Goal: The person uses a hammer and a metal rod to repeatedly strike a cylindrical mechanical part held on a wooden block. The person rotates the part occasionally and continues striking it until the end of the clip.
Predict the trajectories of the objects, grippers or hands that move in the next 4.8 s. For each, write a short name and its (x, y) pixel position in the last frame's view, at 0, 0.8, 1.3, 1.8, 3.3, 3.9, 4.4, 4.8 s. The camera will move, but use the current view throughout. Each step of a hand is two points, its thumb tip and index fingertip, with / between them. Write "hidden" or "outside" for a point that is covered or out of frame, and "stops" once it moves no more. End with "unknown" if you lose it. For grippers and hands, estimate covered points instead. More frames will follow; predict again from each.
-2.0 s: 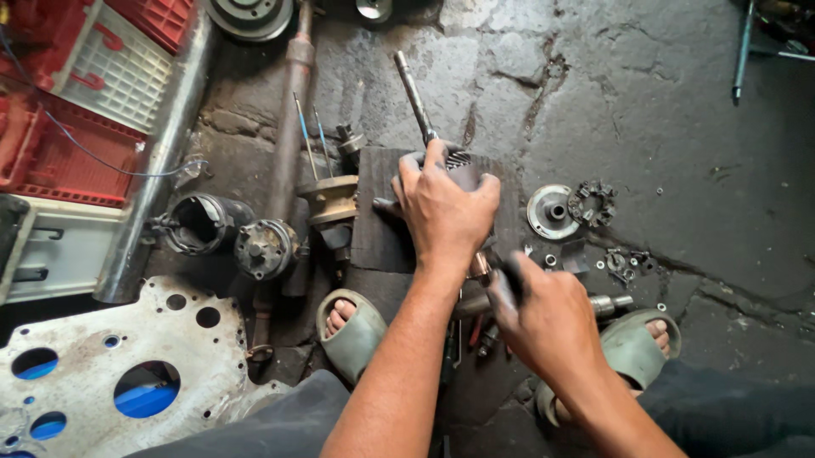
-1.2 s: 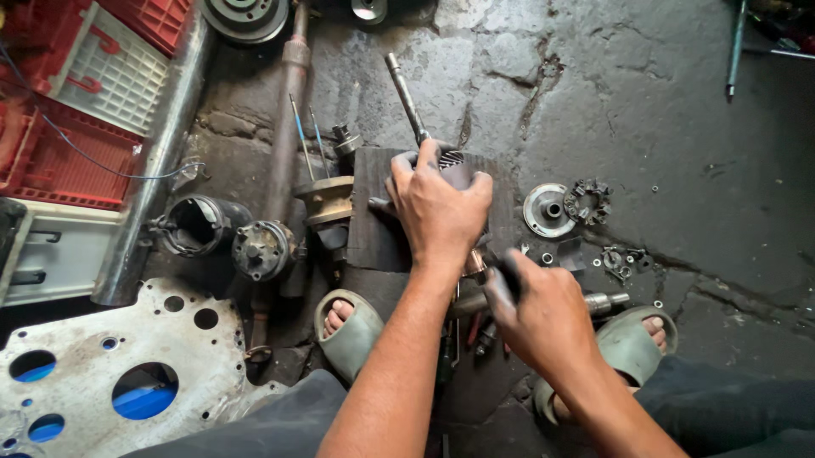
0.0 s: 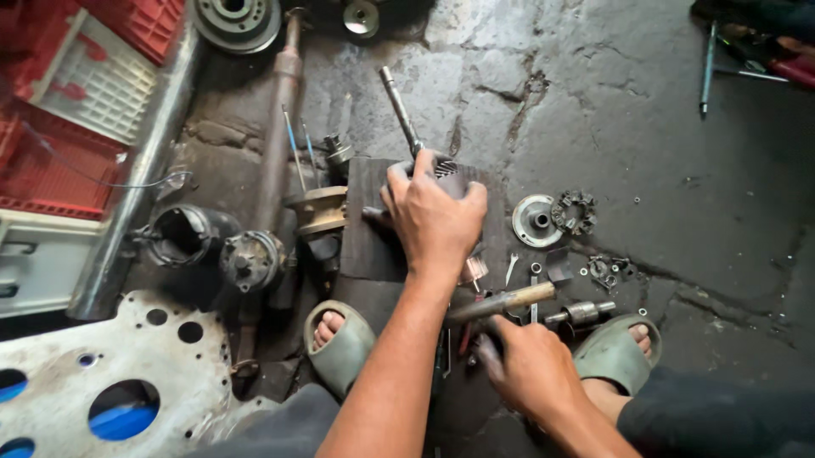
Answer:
small dark folded piece of sandpaper: (481, 327) (493, 296) (501, 273) (493, 273) (483, 266) (484, 270) (480, 261) (477, 259)
right hand: (482, 344)/(492, 322) (496, 371)/(502, 358) (507, 286)/(510, 285) (499, 286)/(506, 296) (484, 281)/(498, 291) (486, 287)/(500, 300) (481, 277)/(493, 290) (478, 279)/(491, 283)

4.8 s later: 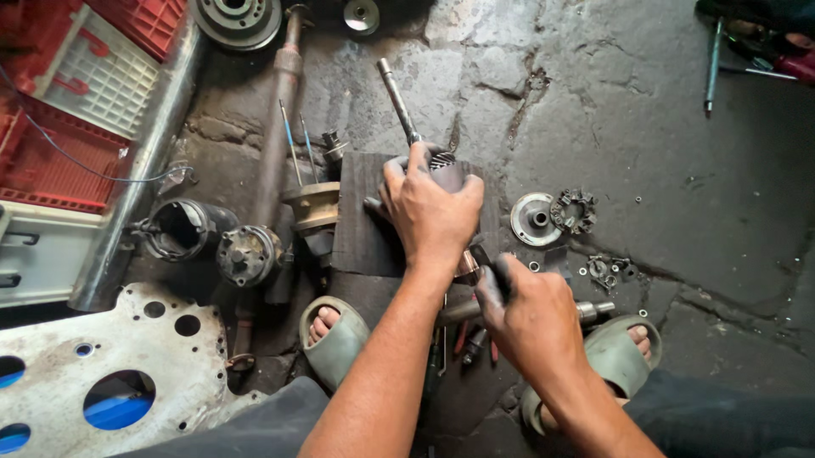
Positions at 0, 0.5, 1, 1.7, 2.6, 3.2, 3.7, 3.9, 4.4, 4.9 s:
small dark folded piece of sandpaper: (480, 257) (484, 269) (485, 266) (485, 275) (481, 254) (486, 270) (500, 284) (504, 276) (493, 269) (489, 265)
left hand: (470, 178)/(436, 154) (470, 176)/(430, 151) (467, 176)/(436, 154) (469, 176)/(435, 153) (473, 179)/(433, 151) (473, 176)/(436, 146) (467, 176)/(427, 145) stops
right hand: (481, 278)/(494, 282) (482, 287)/(499, 292) (485, 279)/(500, 289) (481, 286)/(499, 295) (482, 269)/(494, 275) (486, 288)/(498, 289) (501, 297)/(512, 301) (506, 289)/(516, 298) (496, 283)/(510, 294) (493, 279)/(505, 289)

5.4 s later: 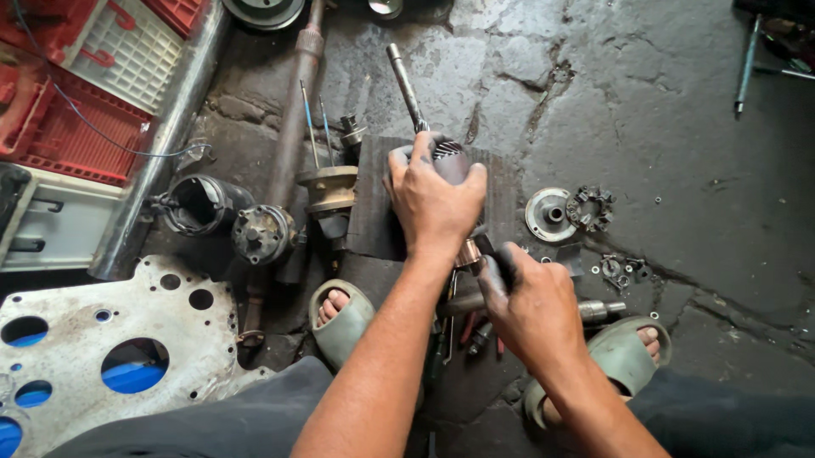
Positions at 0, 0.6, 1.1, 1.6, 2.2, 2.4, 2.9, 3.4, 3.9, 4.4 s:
small dark folded piece of sandpaper: (484, 246) (486, 248) (490, 248) (495, 266) (504, 269) (494, 265) (489, 259) (482, 247) (487, 251) (490, 260)
right hand: (487, 263)/(497, 273) (489, 266)/(501, 280) (489, 261)/(502, 271) (498, 283)/(506, 287) (506, 284)/(513, 289) (497, 276)/(505, 285) (489, 273)/(504, 280) (483, 261)/(496, 266) (487, 263)/(499, 266) (489, 274)/(505, 278)

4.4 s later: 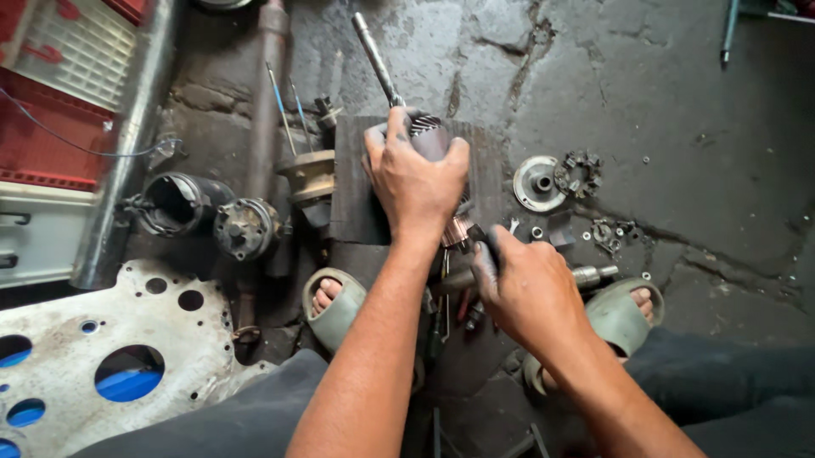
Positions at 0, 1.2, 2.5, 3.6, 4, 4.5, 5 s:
small dark folded piece of sandpaper: (476, 234) (498, 254) (495, 257) (480, 247) (471, 235) (473, 235) (465, 223)
right hand: (475, 248)/(492, 251) (499, 266)/(508, 269) (513, 264)/(509, 266) (487, 265)/(492, 264) (475, 247)/(482, 245) (474, 244)/(485, 247) (465, 234)/(480, 242)

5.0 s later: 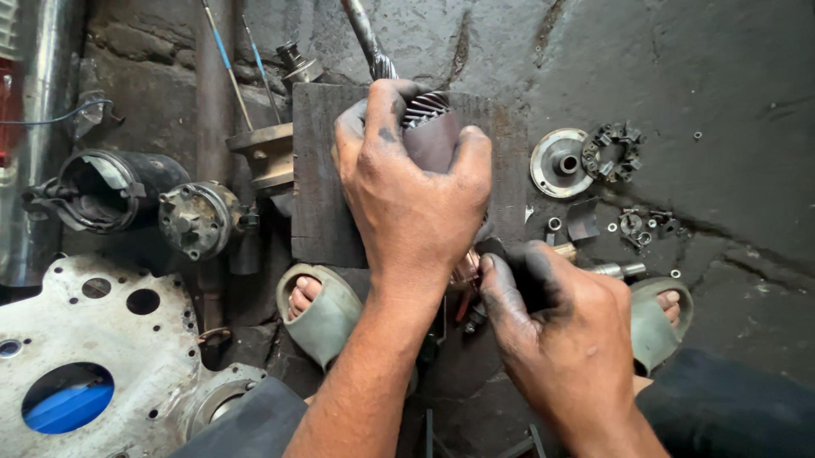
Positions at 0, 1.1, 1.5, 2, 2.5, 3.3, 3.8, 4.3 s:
motor armature with steel shaft and copper commutator: (418, 150) (425, 149) (427, 146) (418, 146) (424, 140) (422, 122) stops
small dark folded piece of sandpaper: (490, 249) (501, 270) (505, 304) (565, 300) (506, 274) (504, 258) (502, 290) (508, 257)
left hand: (462, 128)/(419, 93) (468, 119)/(418, 82) (471, 119)/(423, 86) (468, 120)/(423, 90) (467, 117)/(419, 64) (478, 101)/(406, 51) (472, 104)/(405, 54) (472, 104)/(404, 56)
right hand: (490, 267)/(511, 278) (497, 281)/(523, 300) (504, 315)/(517, 307) (570, 309)/(567, 304) (512, 305)/(523, 299) (504, 276)/(515, 276) (483, 301)/(492, 288) (529, 272)/(514, 283)

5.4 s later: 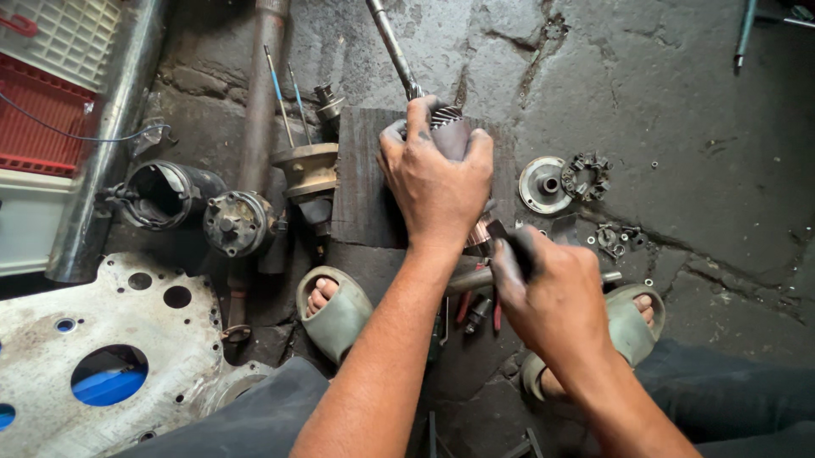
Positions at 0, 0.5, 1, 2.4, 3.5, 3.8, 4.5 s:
right hand: (497, 242)/(510, 252) (495, 242)/(509, 249) (489, 238)/(500, 239) (489, 243)/(495, 236) (502, 258)/(514, 265) (494, 255)/(505, 261) (484, 250)/(494, 259)

